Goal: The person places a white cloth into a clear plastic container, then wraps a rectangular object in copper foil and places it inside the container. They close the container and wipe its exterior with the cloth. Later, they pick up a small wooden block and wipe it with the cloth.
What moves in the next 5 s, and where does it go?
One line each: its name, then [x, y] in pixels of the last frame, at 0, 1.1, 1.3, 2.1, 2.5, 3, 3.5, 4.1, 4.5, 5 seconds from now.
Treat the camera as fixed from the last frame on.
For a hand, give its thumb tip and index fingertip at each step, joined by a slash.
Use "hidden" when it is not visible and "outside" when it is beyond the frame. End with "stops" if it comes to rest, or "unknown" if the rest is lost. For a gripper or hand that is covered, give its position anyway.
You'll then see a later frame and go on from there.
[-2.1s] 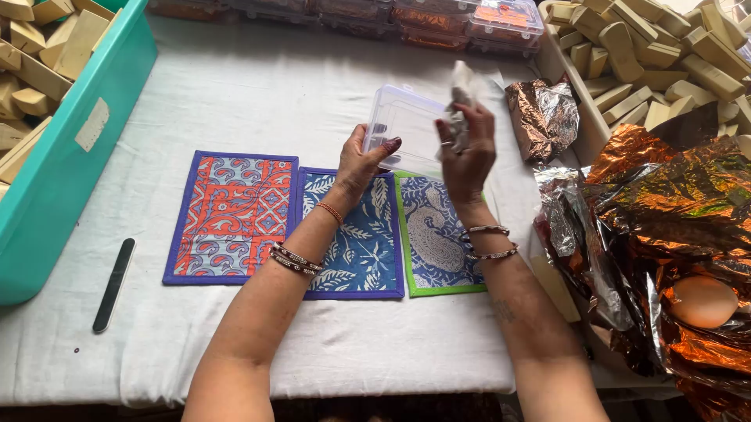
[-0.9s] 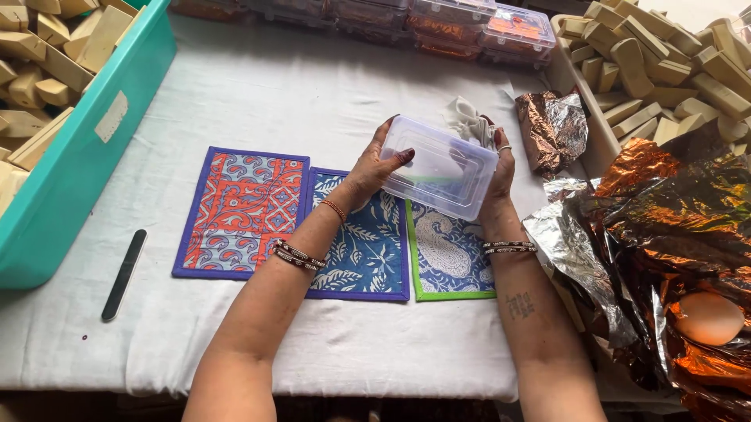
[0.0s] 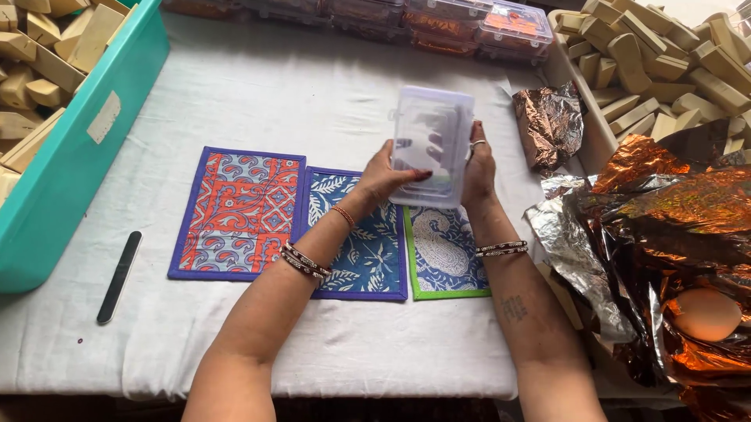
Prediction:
clear plastic hinged container: [432, 147] [440, 154] [438, 157] [397, 144] [405, 146] [419, 144] [410, 144] [375, 126] [385, 131] [414, 128]
white cloth: [437, 138] [394, 109] [393, 117] [429, 97] [432, 97] [393, 98] [470, 118] [486, 144] stops
left hand: [431, 181]/[414, 149] [404, 151]/[389, 141] [401, 147]/[382, 141] [377, 126]/[363, 119] [385, 132]/[368, 124] [384, 131]/[367, 123] [385, 133]/[369, 120] [334, 108]/[321, 96] [358, 124]/[330, 97] [362, 128]/[351, 97]
right hand: [483, 126]/[454, 117] [385, 153]/[393, 127] [393, 150]/[390, 122] [414, 147]/[422, 120] [426, 137]/[431, 113] [396, 154]/[404, 124] [463, 133]/[475, 117] [414, 151]/[423, 123] [415, 154]/[421, 134] [471, 130]/[463, 126]

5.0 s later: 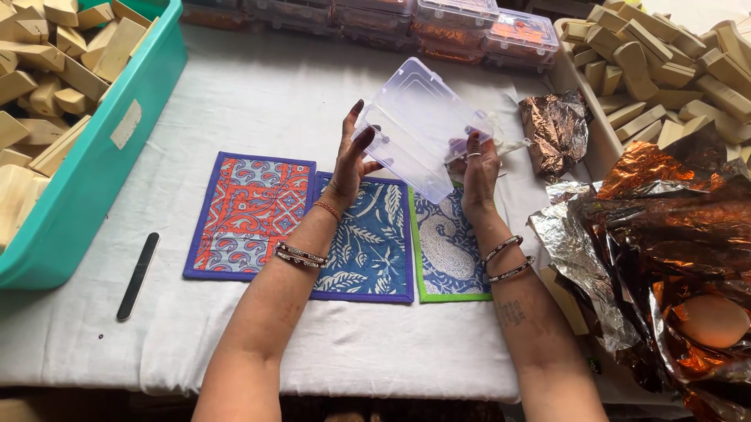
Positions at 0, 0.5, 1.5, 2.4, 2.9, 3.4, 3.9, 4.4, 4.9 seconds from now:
clear plastic hinged container: [421, 134] [431, 155] [413, 129] [409, 137] [391, 102] [418, 111] [413, 127] [408, 126] [407, 126]
white cloth: [495, 141] [495, 141] [495, 141] [479, 138] [408, 150] stops
left hand: [370, 133]/[359, 103] [381, 147]/[389, 133] [433, 165]/[411, 170] [366, 154]/[369, 128] [351, 133]/[351, 102] [373, 135]/[375, 109] [378, 146]/[366, 115] [382, 147]/[361, 107] [383, 150]/[367, 113]
right hand: [478, 134]/[469, 130] [483, 139]/[468, 137] [378, 205]/[386, 171] [465, 159]/[473, 145] [489, 131]/[462, 119] [505, 129]/[449, 120] [538, 135]/[570, 127] [537, 149]/[579, 144] [535, 158]/[553, 151]

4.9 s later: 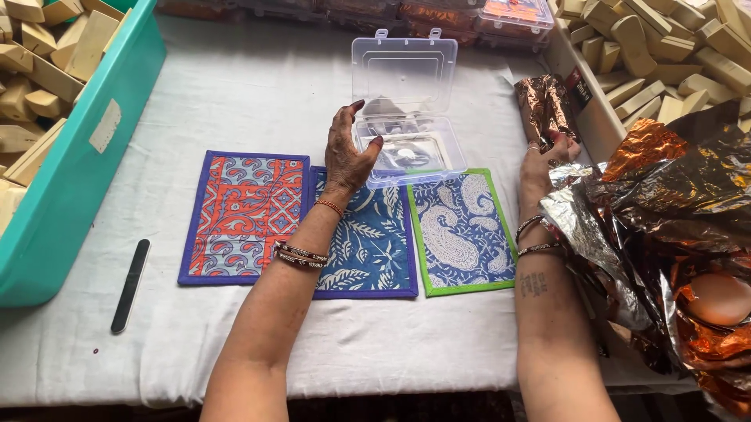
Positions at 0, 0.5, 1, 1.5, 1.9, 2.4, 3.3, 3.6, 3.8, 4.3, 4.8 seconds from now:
clear plastic hinged container: [406, 116] [407, 116] [408, 117] [407, 117] [408, 117] [410, 117] [431, 152] stops
copper foil-wrapped packet: [543, 111] [544, 111] [516, 112] [517, 116] [518, 113] [525, 117] [501, 90] [459, 68] [437, 95] [432, 104] [438, 94]
left hand: [379, 141]/[361, 104] [381, 145]/[366, 107] [381, 145]/[367, 109] [381, 145]/[367, 109] [381, 145]/[366, 109] [381, 145]/[366, 109] [380, 126]/[369, 94] [413, 124]/[379, 56] [419, 133]/[388, 32] [402, 121]/[406, 93] [391, 96]/[392, 78]
right hand: [534, 144]/[552, 136] [528, 140]/[561, 135] [525, 132]/[539, 132] [540, 137]/[544, 147] [514, 139]/[535, 130] [538, 137]/[545, 144] [537, 106]/[532, 108] [526, 92]/[504, 86] [519, 104]/[485, 97] [518, 95]/[483, 101] [511, 139]/[501, 77]

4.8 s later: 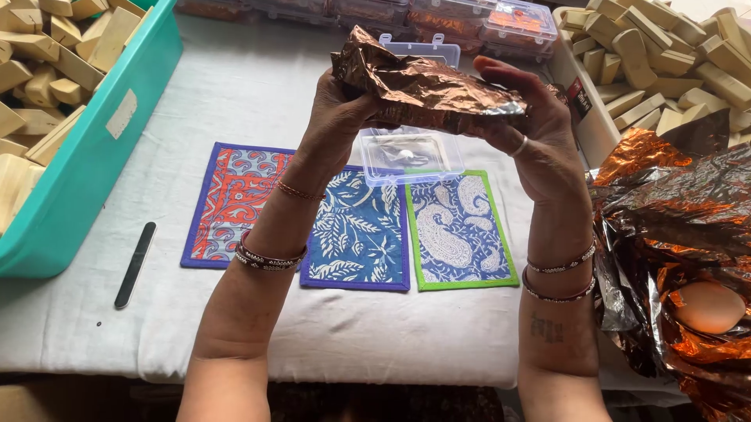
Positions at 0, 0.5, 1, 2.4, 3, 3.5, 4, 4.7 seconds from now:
clear plastic hinged container: [411, 138] [411, 138] hidden [444, 125] [418, 108] [403, 134] [408, 119] [412, 117]
copper foil-wrapped packet: [428, 87] [453, 68] [426, 71] [441, 88] [472, 66] [451, 106] [421, 155] [413, 160]
left hand: [387, 90]/[389, 74] [409, 114]/[412, 71] [402, 102]/[399, 67] [417, 121]/[409, 95] [398, 104]/[384, 72] [382, 155]/[377, 153] [369, 138]/[375, 121] [376, 152]/[383, 119]
right hand: [494, 130]/[489, 73] [500, 111]/[507, 78] [488, 118]/[485, 82] [516, 90]/[498, 81] [515, 94]/[527, 62] [483, 108]/[486, 99] [445, 141]/[446, 142] [443, 157]/[450, 151]

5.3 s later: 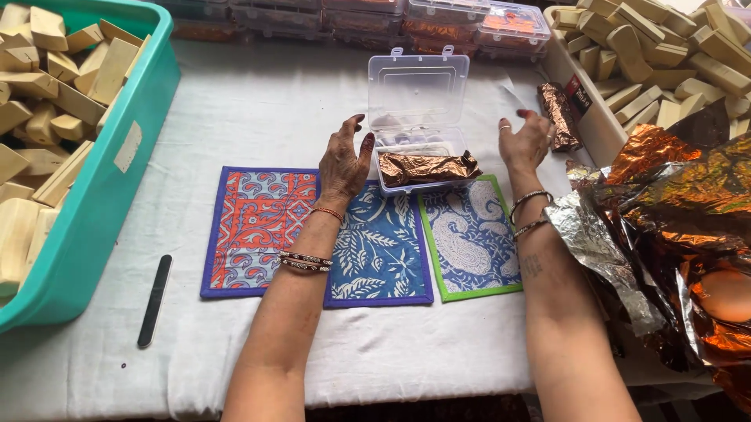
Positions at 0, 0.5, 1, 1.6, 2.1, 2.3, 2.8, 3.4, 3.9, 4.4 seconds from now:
copper foil-wrapped packet: [559, 116] [552, 110] [541, 109] [516, 93] [433, 93] [418, 108] [418, 108] [432, 101] [432, 111] [432, 110]
left hand: [373, 136]/[361, 117] [375, 135]/[362, 118] [374, 136]/[364, 122] [379, 137]/[365, 114] [398, 127]/[368, 79] [400, 136]/[393, 96] [397, 116]/[399, 101] [399, 115]/[397, 98] [413, 129]/[405, 101] [403, 114]/[387, 92]
right hand: [501, 123]/[518, 116] [549, 127]/[576, 115] [539, 129]/[559, 121] [542, 110]/[529, 112] [497, 102]/[464, 104] [488, 107]/[462, 115] [488, 108]/[456, 108] [474, 124]/[470, 97] [493, 111]/[479, 103] [469, 122]/[467, 101]

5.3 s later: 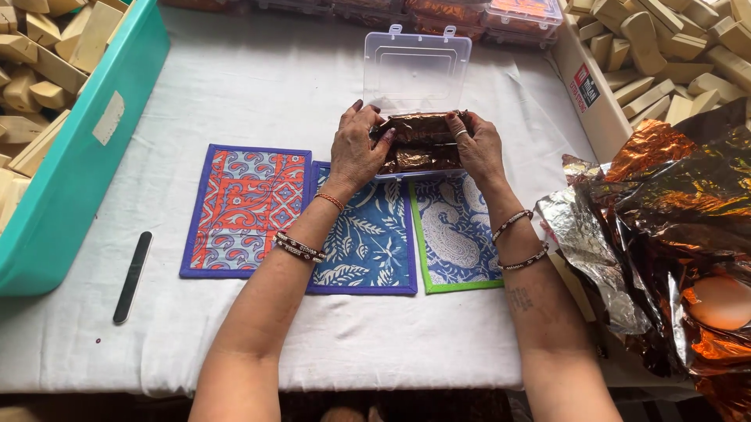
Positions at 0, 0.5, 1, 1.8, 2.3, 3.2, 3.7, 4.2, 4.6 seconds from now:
clear plastic hinged container: [415, 110] [415, 110] [415, 110] [421, 113] [427, 147] [431, 137] [421, 136] [427, 140] [426, 140]
copper foil-wrapped packet: [421, 158] [421, 158] [421, 158] [421, 158] [433, 158] [438, 151] [426, 155] stops
left hand: [393, 131]/[381, 123] [388, 140]/[379, 138] [385, 136]/[374, 123] [351, 101]/[362, 90] [401, 145]/[387, 126] [419, 160]/[403, 114] [386, 122]/[377, 106] [405, 143]/[389, 118] [406, 146]/[390, 119]
right hand: [447, 115]/[445, 125] [444, 132]/[449, 128] [462, 120]/[459, 133] [511, 114]/[471, 116] [509, 109]/[473, 109] [507, 113]/[468, 112] [483, 136]/[474, 123] [462, 149]/[462, 122] [453, 138]/[461, 118]

